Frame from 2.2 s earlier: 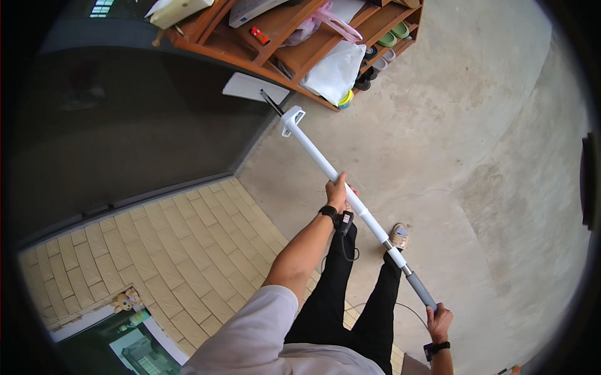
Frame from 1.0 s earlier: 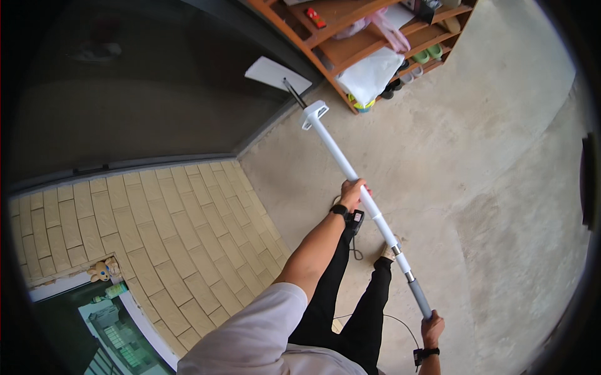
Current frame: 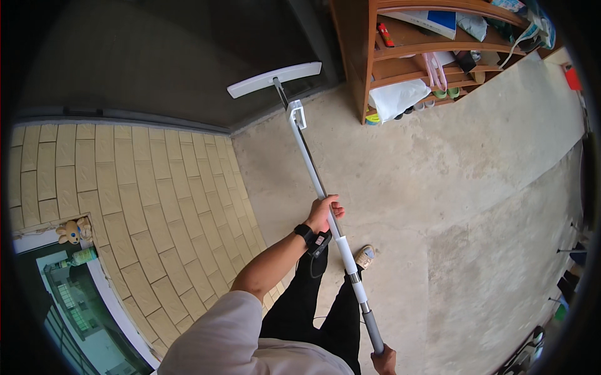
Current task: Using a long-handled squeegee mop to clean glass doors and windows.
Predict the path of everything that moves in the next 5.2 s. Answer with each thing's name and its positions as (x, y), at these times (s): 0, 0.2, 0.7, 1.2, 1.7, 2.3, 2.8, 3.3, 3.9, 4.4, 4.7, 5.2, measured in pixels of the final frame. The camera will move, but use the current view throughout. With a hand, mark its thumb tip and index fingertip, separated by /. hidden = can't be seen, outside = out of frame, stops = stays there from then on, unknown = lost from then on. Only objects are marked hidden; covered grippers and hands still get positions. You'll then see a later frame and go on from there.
white long-handled flat squeegee mop: (321, 194) (324, 192) (309, 197) (319, 194) (318, 189) (266, 218) (281, 213) (286, 211) (270, 199) (262, 209) (260, 211) (246, 220)
left hand: (337, 194)/(334, 201) (339, 198)/(336, 203) (335, 219)/(329, 226) (333, 201)/(330, 204) (333, 195)/(328, 198) (293, 255)/(282, 261) (292, 248)/(283, 249) (295, 221)/(293, 226) (287, 202)/(284, 206) (274, 222)/(271, 228) (264, 238)/(261, 243) (266, 227)/(263, 232)
right hand: (374, 354)/(379, 349) (376, 356)/(380, 352) (373, 367)/(381, 359) (371, 349)/(373, 348) (374, 340)/(376, 338) outside/(369, 374) (358, 368)/(369, 360) (339, 357)/(345, 355) (305, 351)/(318, 349) (315, 374)/(325, 371) outside/(342, 372) outside

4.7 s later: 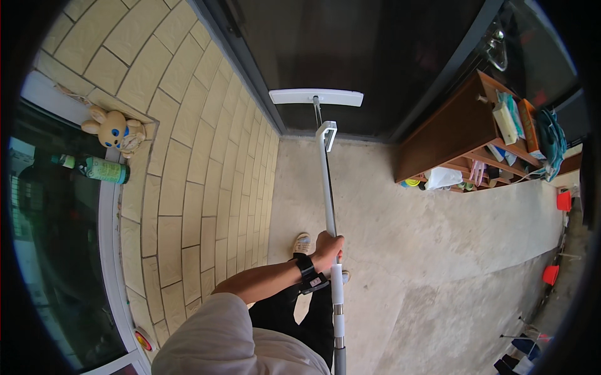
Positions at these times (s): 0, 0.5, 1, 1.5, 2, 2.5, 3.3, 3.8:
white long-handled flat squeegee mop: (331, 217) (335, 221) (308, 219) (315, 215) (309, 215) (304, 214) (304, 218) (301, 208)
left hand: (343, 241)/(340, 245) (350, 232)/(345, 236) (321, 223)/(319, 228) (331, 225)/(328, 229) (324, 223)/(320, 226) (321, 236)/(317, 240) (324, 243)/(320, 246) (327, 248)/(320, 253)
right hand: outside outside (341, 364)/(347, 361) (346, 365)/(351, 362) (337, 364)/(341, 361) unknown

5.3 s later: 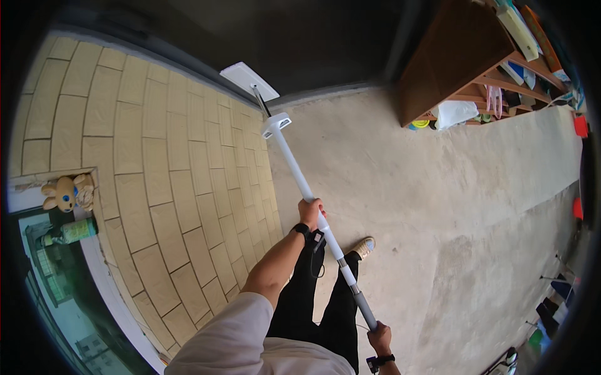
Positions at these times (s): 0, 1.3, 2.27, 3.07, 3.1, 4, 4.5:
white long-handled flat squeegee mop: (308, 195) (350, 180) (373, 133) hidden hidden hidden hidden
left hand: (320, 202)/(319, 204) (385, 230)/(376, 223) (444, 253)/(417, 241) unknown
right hand: (371, 331)/(374, 329) (390, 360)/(392, 353) (397, 361)/(401, 345) outside/(411, 364) (401, 371)/(408, 360) (313, 359)/(321, 351) (277, 350)/(287, 347)

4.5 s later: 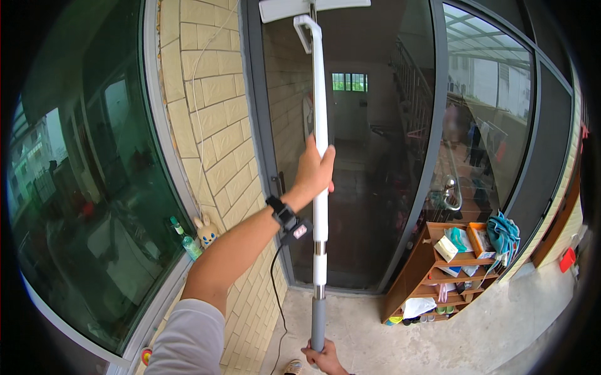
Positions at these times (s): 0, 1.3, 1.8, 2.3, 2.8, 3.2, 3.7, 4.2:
white long-handled flat squeegee mop: (322, 150) (341, 292) (330, 271) (317, 276) (308, 281) (310, 282) (307, 253) (292, 178)
left hand: (329, 150)/(320, 146) (357, 315)/(350, 313) (347, 289)/(344, 296) (331, 292)/(329, 297) (324, 300)/(322, 303) (324, 296)/(321, 301) (323, 270)/(319, 278) (305, 170)/(309, 176)
right hand: (302, 350)/(307, 349) outside outside outside outside outside outside (324, 353)/(335, 350)

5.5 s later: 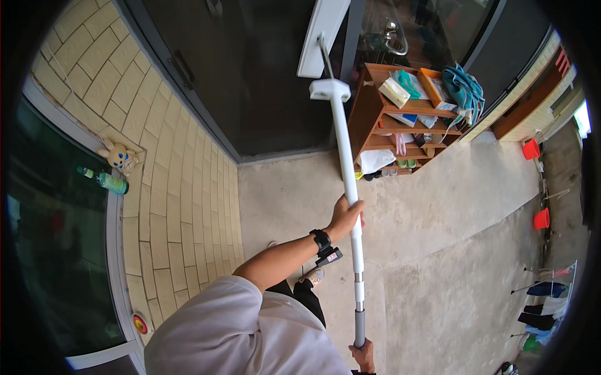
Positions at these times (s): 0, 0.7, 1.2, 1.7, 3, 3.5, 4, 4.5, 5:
white long-handled flat squeegee mop: (349, 183) (289, 200) (290, 188) (305, 229) (323, 231) (319, 214) (332, 233) (333, 243) (337, 235)
left hand: (363, 203)/(360, 203) (307, 214)/(303, 219) (310, 199)/(306, 205) (313, 237)/(312, 239) (327, 239)/(325, 243) (323, 228)/(320, 233) (346, 248)/(342, 250) (345, 255)/(342, 257) (341, 252)/(338, 254)
right hand: (349, 346)/(354, 344) (345, 358)/(348, 352) (343, 337)/(349, 335) (333, 354)/(336, 351) (336, 360)/(347, 347) (337, 338)/(347, 327) (368, 370)/(377, 363) (362, 374)/(365, 371) (340, 367)/(341, 372)

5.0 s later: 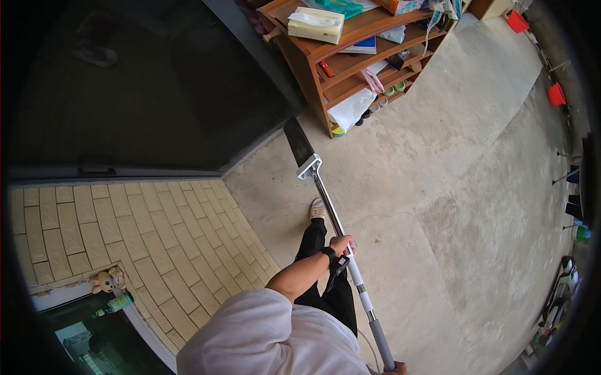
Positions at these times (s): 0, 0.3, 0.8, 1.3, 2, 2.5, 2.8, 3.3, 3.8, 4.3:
white long-handled flat squeegee mop: (338, 227) (331, 217) (322, 207) (322, 203) (325, 203) (326, 204) (328, 202) (326, 203) (324, 205) (319, 205)
left hand: (352, 239)/(350, 243) (345, 228)/(343, 233) (334, 212)/(331, 217) (335, 208)/(332, 213) (338, 208)/(334, 211) (342, 207)/(339, 210) (343, 205)/(340, 208) (342, 207)/(339, 209) (338, 210)/(335, 212) (332, 209)/(329, 212)
right hand: (381, 369)/(384, 371) (371, 369)/(373, 374) (365, 360)/(372, 355) (379, 330)/(380, 328) (381, 311)/(382, 308) (384, 303)/(385, 301) (386, 298)/(386, 296) (385, 296)/(385, 294) (390, 302)/(390, 300) (391, 303)/(390, 304)

